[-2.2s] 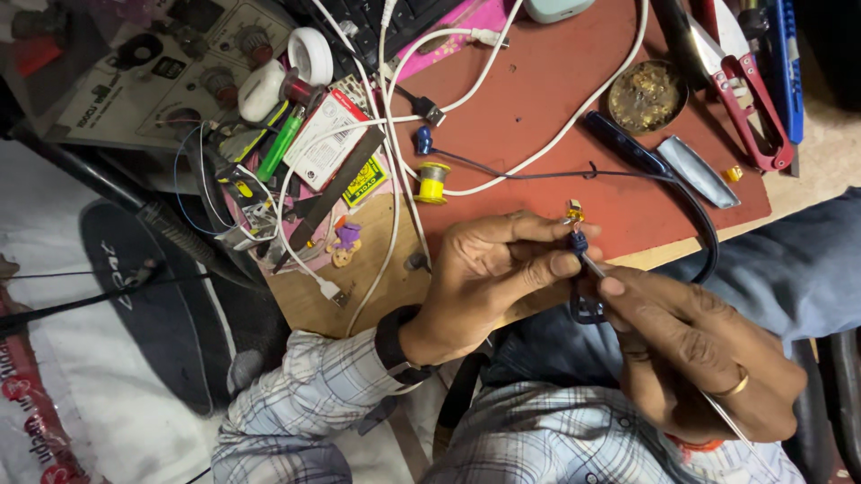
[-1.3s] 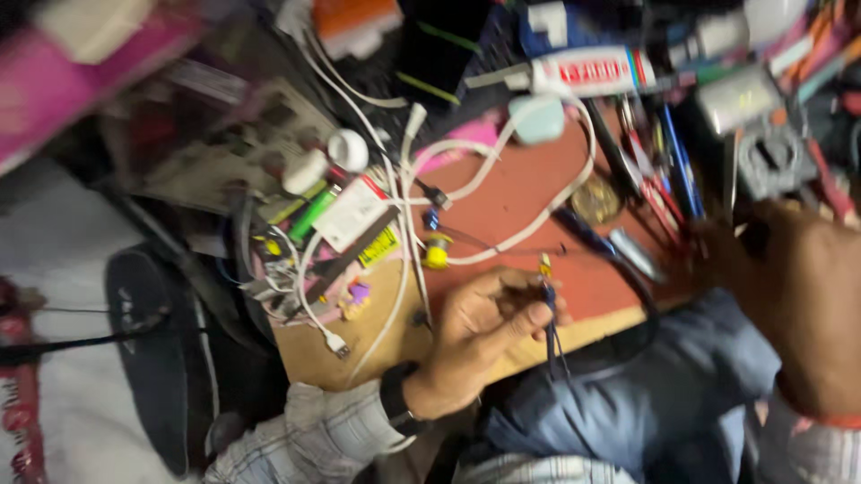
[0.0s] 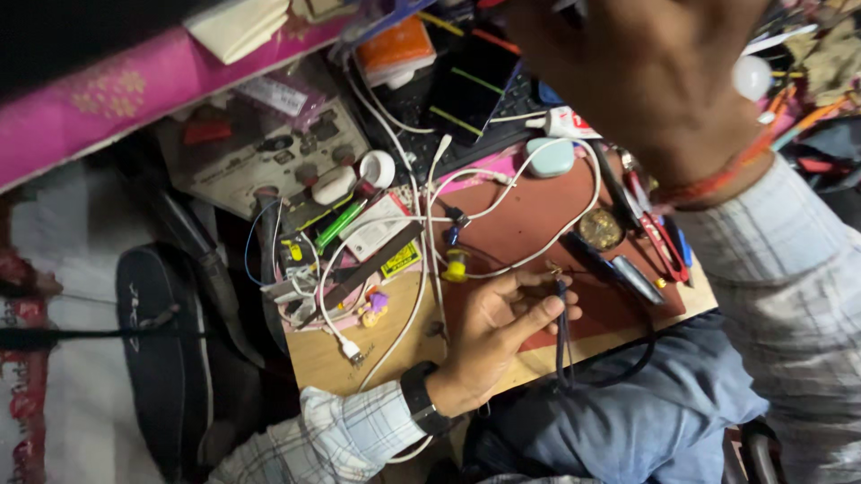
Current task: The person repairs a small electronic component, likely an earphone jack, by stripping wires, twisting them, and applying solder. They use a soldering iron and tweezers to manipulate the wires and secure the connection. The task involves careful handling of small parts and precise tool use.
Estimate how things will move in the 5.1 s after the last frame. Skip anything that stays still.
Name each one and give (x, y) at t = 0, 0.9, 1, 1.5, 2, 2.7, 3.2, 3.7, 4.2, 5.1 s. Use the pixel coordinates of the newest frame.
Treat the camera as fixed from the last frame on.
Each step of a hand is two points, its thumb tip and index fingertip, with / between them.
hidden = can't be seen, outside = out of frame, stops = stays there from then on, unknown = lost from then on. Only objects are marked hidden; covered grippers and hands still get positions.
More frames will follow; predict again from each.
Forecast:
dark blue earphone with cable and exposed gold component: (561, 290) (558, 329) (556, 330) (555, 333) (554, 335) (554, 345) (562, 348) (558, 346) (557, 349) (562, 354)
thin metal needle tool: hidden (581, 330) (580, 330) (578, 334) (577, 333) (575, 352) (574, 365) stops
left hand: (553, 305)/(561, 285) (545, 348)/(560, 324) (543, 349)/(558, 324) (542, 352)/(555, 330) (542, 351)/(557, 327) (542, 361)/(552, 350) (547, 367)/(557, 346) (544, 362)/(557, 345) (540, 370)/(551, 348) (546, 372)/(559, 353)
right hand: (573, 10)/(577, 4) (602, 318)/(635, 301) (599, 317)/(628, 302) (599, 317)/(616, 313) (603, 323)/(618, 315) (587, 349)/(612, 341) (603, 384)/(607, 359) (606, 351)/(590, 347) (613, 360)/(608, 352) (590, 361)/(598, 360)

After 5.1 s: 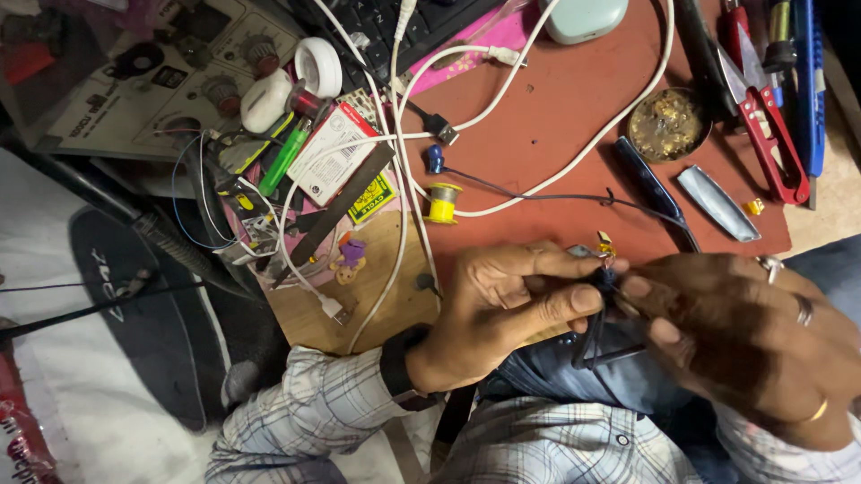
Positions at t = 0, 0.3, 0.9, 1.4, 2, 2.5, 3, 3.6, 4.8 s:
dark blue earphone with cable and exposed gold component: (605, 278) (614, 288) (612, 289) (606, 285) (604, 282) (607, 286) (603, 286) (600, 285) (603, 295)
thin metal needle tool: (620, 298) (622, 305) (640, 296) (629, 296) (627, 293) (631, 295) (628, 293) (623, 299) (626, 308)
right hand: (642, 296)/(654, 302) (634, 331)/(661, 346) (697, 309)/(719, 296) (667, 289)/(692, 272) (653, 281)/(667, 272) (661, 284)/(684, 271) (657, 281)/(680, 270) (653, 293)/(674, 288) (659, 317)/(671, 302)

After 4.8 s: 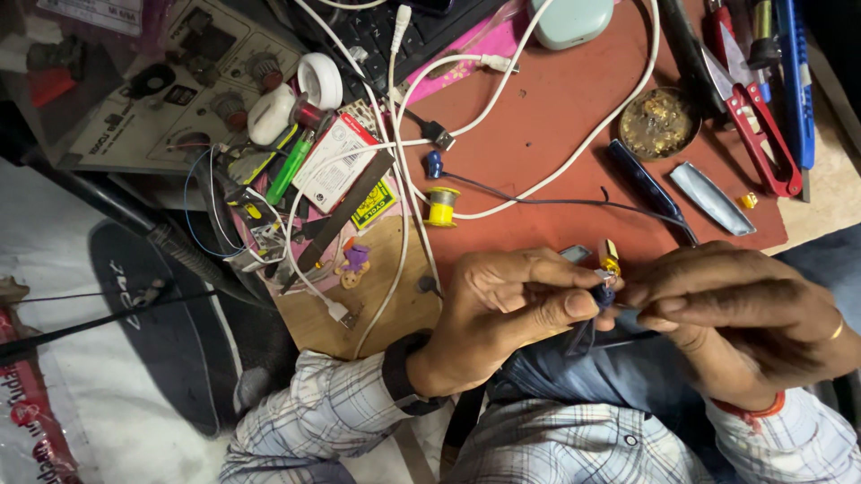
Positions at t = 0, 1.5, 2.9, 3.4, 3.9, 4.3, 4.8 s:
thin metal needle tool: (627, 307) (619, 301) (622, 311) (616, 308) (603, 311) (625, 302) (612, 313)
left hand: (580, 307)/(600, 290) (579, 301)/(596, 287) (574, 310)/(590, 301) (574, 305)/(588, 295) (569, 300)/(585, 286) (572, 307)/(587, 296) (569, 312)/(582, 301)
right hand: (660, 315)/(672, 299) (653, 307)/(646, 293) (653, 310)/(668, 289) (642, 303)/(658, 290) (624, 351)/(631, 331) (659, 305)/(680, 296) (656, 314)/(682, 302)

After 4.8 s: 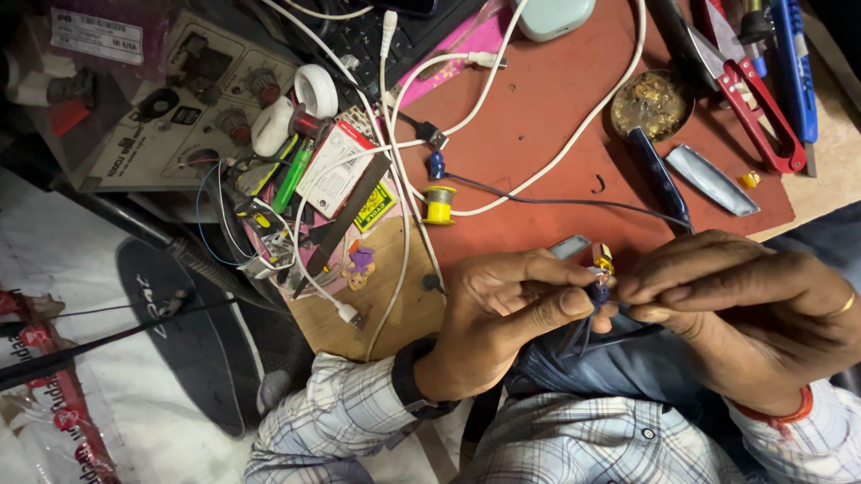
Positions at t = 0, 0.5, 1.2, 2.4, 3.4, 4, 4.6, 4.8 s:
right hand: (665, 302)/(692, 289) (645, 322)/(659, 318) (638, 321)/(642, 306) (656, 304)/(690, 311) (642, 325)/(664, 322) (636, 332)/(629, 309) (635, 327)/(656, 324) (626, 327)/(646, 334)

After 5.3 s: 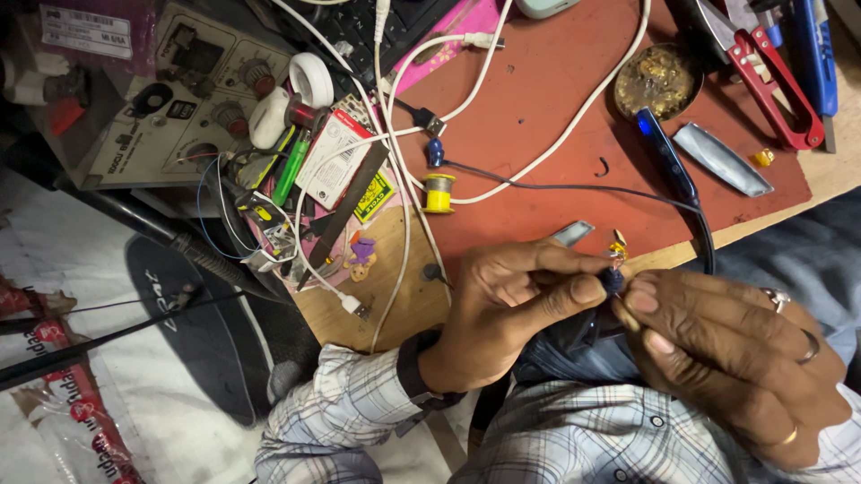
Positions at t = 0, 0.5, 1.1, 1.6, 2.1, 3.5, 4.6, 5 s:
left hand: (588, 291)/(605, 280) (578, 287)/(595, 275) (580, 289)/(597, 278) (578, 284)/(591, 268) (578, 288)/(594, 275) (577, 297)/(591, 285) (582, 291)/(598, 282) (583, 295)/(598, 286)
right hand: (626, 340)/(660, 330) (676, 338)/(661, 298) (671, 317)/(668, 296) (626, 323)/(641, 321) (679, 326)/(661, 301) (659, 298)/(687, 291) (650, 333)/(677, 306) (635, 335)/(678, 319)

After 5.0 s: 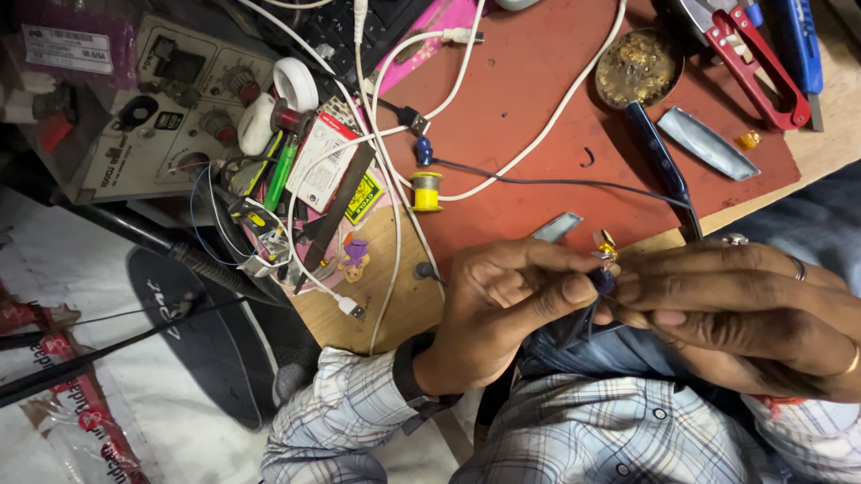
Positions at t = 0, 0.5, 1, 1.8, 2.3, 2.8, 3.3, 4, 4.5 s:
left hand: (578, 287)/(593, 278) (578, 285)/(594, 271) (583, 294)/(595, 266) (589, 314)/(595, 280) (594, 315)/(598, 285) (583, 316)/(598, 286) (588, 312)/(601, 291) stops
right hand: (631, 326)/(673, 308) (629, 313)/(634, 304) (639, 330)/(655, 318) (643, 305)/(663, 292) (655, 310)/(679, 312) (622, 308)/(649, 325) (643, 331)/(663, 332) (651, 327)/(649, 298) (653, 306)/(648, 297)

